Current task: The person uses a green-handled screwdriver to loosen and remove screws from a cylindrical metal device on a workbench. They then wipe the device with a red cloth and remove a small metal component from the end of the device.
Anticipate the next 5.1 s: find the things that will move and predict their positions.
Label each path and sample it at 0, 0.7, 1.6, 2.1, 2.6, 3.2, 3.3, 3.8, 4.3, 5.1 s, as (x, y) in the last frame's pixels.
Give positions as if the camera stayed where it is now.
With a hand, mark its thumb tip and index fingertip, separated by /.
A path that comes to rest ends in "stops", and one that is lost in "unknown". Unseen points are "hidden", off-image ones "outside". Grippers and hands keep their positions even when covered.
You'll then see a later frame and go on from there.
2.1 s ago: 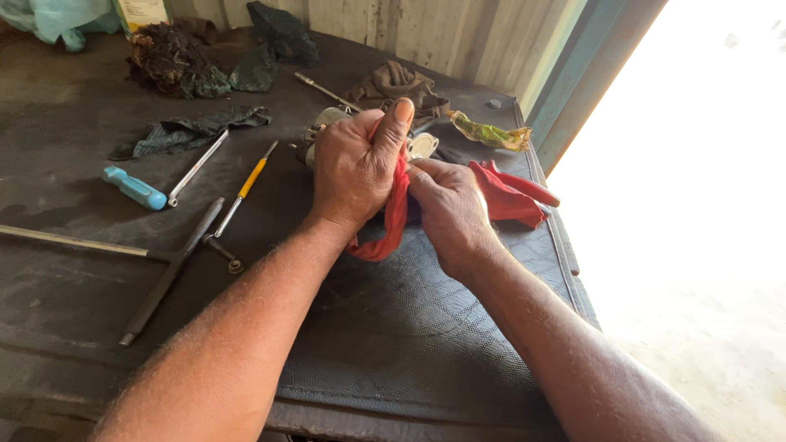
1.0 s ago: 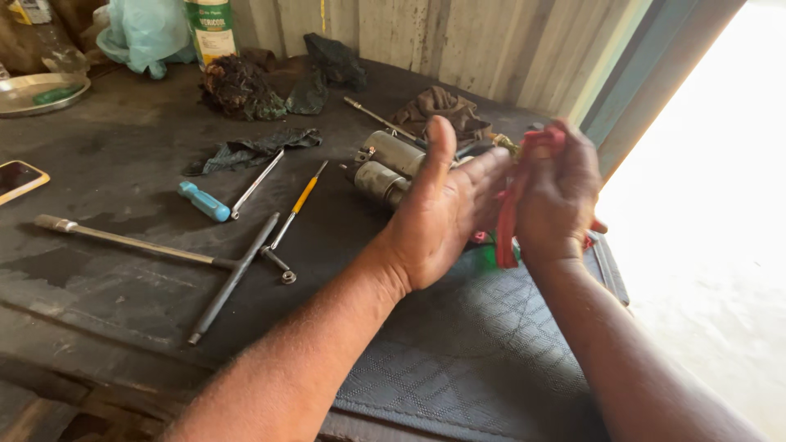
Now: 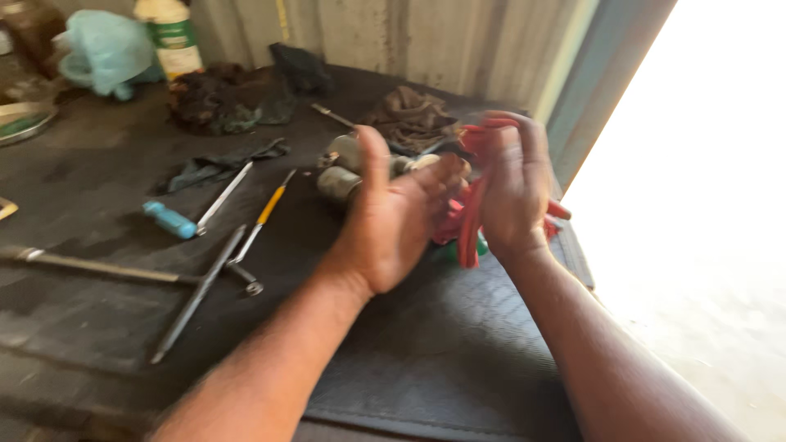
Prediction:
red cloth: (470, 215) (505, 213) (510, 215) (508, 214) (507, 214) (512, 214) (496, 218) (379, 239) (330, 236) (316, 272)
cylindrical metal starter motor: (348, 168) (347, 169) (364, 183) (363, 182) (363, 182) (359, 169) (365, 179) stops
green-handled screwdriver: (481, 247) (481, 247) (481, 247) (481, 247) (481, 247) (481, 247) (481, 247) (481, 247) (423, 245) (437, 196)
left hand: (355, 137)/(472, 155) (389, 156)/(429, 145) (422, 408)/(444, 357) (417, 421)/(436, 372) (404, 393)/(421, 354) (381, 262)/(374, 216) (405, 239)/(378, 173) (343, 209)/(346, 184) (278, 191)/(272, 170) (255, 186)/(248, 172)
right hand: (484, 143)/(475, 139) (420, 177)/(430, 142) (413, 185)/(427, 149) (413, 186)/(428, 149) (413, 185)/(427, 147) (415, 173)/(426, 142) (408, 170)/(404, 147) (452, 157)/(443, 158) (416, 249)/(428, 221) (456, 186)/(456, 159)

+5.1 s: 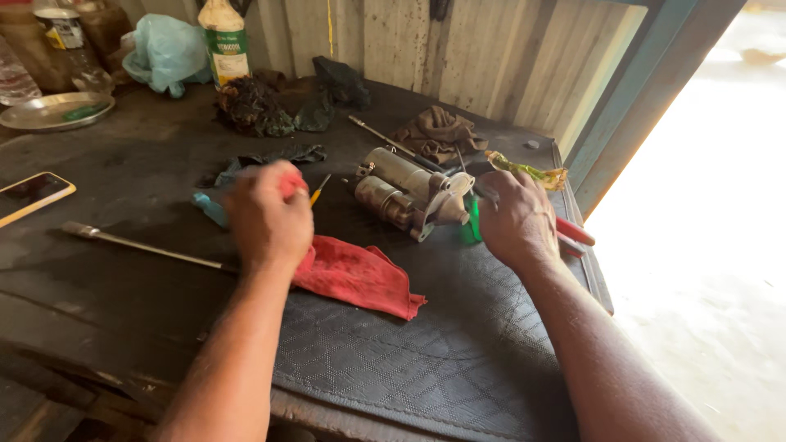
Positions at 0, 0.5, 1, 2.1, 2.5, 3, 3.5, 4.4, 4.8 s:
red cloth: (346, 273) (366, 276) (344, 283) (341, 298) (350, 309) (344, 300) (336, 281) stops
cylindrical metal starter motor: (411, 193) (405, 189) (402, 201) (410, 219) (412, 222) (404, 218) (379, 220) (415, 213) (403, 216)
green-handled screwdriver: (473, 211) (460, 201) stops
left hand: (299, 187)/(295, 174) (377, 166)/(358, 176) (385, 210)/(362, 228) (374, 172)/(356, 182) (398, 191)/(354, 177) (394, 202)/(382, 203) (404, 189)/(393, 147) (419, 182)/(405, 157) (415, 184)/(404, 158)
right hand: (485, 204)/(486, 179) (457, 209)/(476, 167) (473, 199)/(475, 185) (460, 193)/(479, 183) (436, 218)/(445, 228) (430, 202)/(440, 213) (409, 227)/(434, 164) (457, 225)/(458, 224) (458, 238)/(463, 228)

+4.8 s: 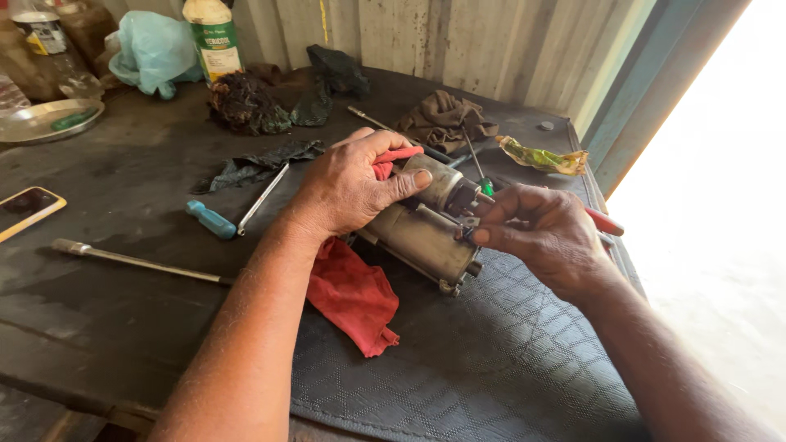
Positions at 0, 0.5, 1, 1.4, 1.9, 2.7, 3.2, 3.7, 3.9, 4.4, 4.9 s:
left hand: (429, 180)/(414, 151) (428, 179)/(408, 149) (426, 182)/(407, 149) (426, 183)/(407, 151) (426, 184)/(408, 151) (428, 183)/(406, 149) (427, 185)/(405, 149) (442, 222)/(404, 153) stops
right hand: (479, 237)/(484, 226) (448, 234)/(473, 230) (470, 239)/(474, 228) (465, 237)/(465, 230) (468, 245)/(474, 233) (466, 235)/(480, 237) (459, 234)/(473, 230) (459, 246)/(472, 236) (461, 244)/(473, 235) (465, 237)/(473, 229) (462, 238)/(477, 234)

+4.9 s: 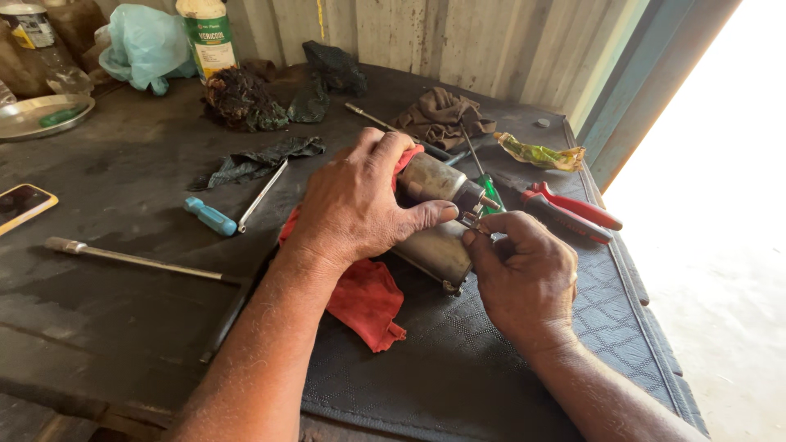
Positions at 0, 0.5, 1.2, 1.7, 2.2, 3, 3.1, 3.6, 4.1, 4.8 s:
red cloth: (365, 300) (373, 311) (389, 307) (400, 319) (401, 328) (404, 331) (402, 332) (330, 260) stops
left hand: (458, 216)/(413, 149) (482, 252)/(412, 143) (481, 241)/(422, 140) (480, 252)/(422, 143) (488, 252)/(419, 144) (490, 251)/(422, 146) (489, 253)/(422, 148) (496, 252)/(418, 151) (494, 245)/(414, 147) (477, 246)/(420, 148)
right hand: (470, 234)/(484, 230) (498, 248)/(480, 223) (478, 221)/(473, 218) (475, 230)/(472, 229) (477, 230)/(472, 229) (481, 219)/(472, 208) (481, 218)/(474, 198) (485, 222)/(480, 209) (482, 222)/(481, 212) (479, 225)/(478, 217)

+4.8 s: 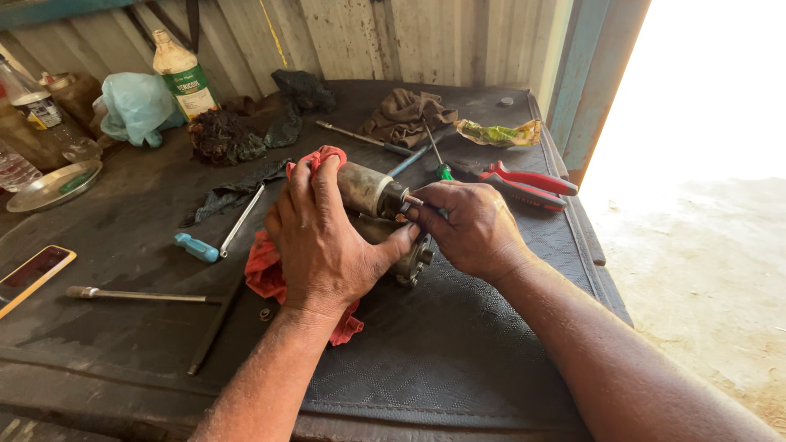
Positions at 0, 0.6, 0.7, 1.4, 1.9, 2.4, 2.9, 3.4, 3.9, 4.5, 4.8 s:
red cloth: (264, 266) (262, 265) (332, 307) (274, 248) (293, 249) (332, 249) (325, 260) (342, 255) (323, 278) (406, 241) (406, 237)
cylindrical metal starter motor: (375, 222) (373, 221) (374, 217) (395, 221) (392, 216) (357, 179) stops
left hand: (411, 230)/(333, 152) (412, 234)/(334, 152) (408, 228)/(341, 149) (396, 181)/(370, 152) (380, 180)/(360, 153) (428, 285)/(446, 284) (368, 225)/(358, 160) (263, 236)/(263, 232) (287, 259)/(298, 256) (379, 179)/(393, 185) (369, 187)/(387, 181)
right hand: (411, 211)/(412, 204) (414, 209)/(426, 208) (416, 211)/(424, 207) (431, 213)/(431, 216) (433, 198)/(427, 195) (461, 188)/(472, 205) (427, 210)/(407, 187) (351, 289)/(348, 273) (359, 269)/(343, 239) (433, 175)/(429, 168) (406, 209)/(382, 169)

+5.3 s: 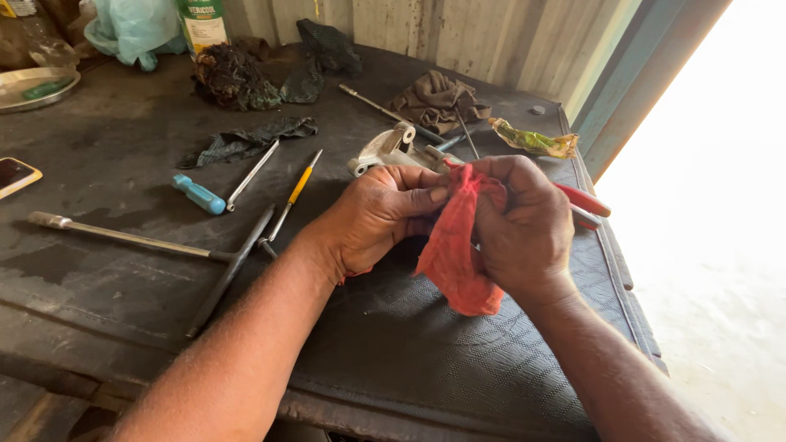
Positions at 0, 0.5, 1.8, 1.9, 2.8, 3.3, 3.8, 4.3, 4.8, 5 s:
red cloth: (457, 246) (351, 247) (391, 297) stops
cylindrical metal starter motor: (399, 155) (399, 155) (430, 191) (430, 191) (407, 200) (414, 212) (423, 216) (441, 190) stops
small metal nut: hidden (357, 112) hidden hidden (495, 177) (504, 173) (503, 166) hidden hidden hidden
left hand: (439, 188)/(457, 190) (348, 108)/(364, 117) (384, 153)/(363, 143) (383, 159)/(370, 148) (392, 175)/(383, 144) (420, 225)/(392, 146) (444, 229)/(425, 153) (464, 206)/(425, 141) (460, 199)/(426, 132) (454, 199)/(428, 130)
right hand: (475, 185)/(472, 172) (382, 315)/(344, 283) (529, 181)/(518, 184) (525, 180)/(513, 182) (514, 176)/(500, 169) (515, 177)/(503, 170) (517, 170)/(504, 161) (508, 182)/(508, 169) (478, 240)/(478, 206) (485, 258)/(487, 202)

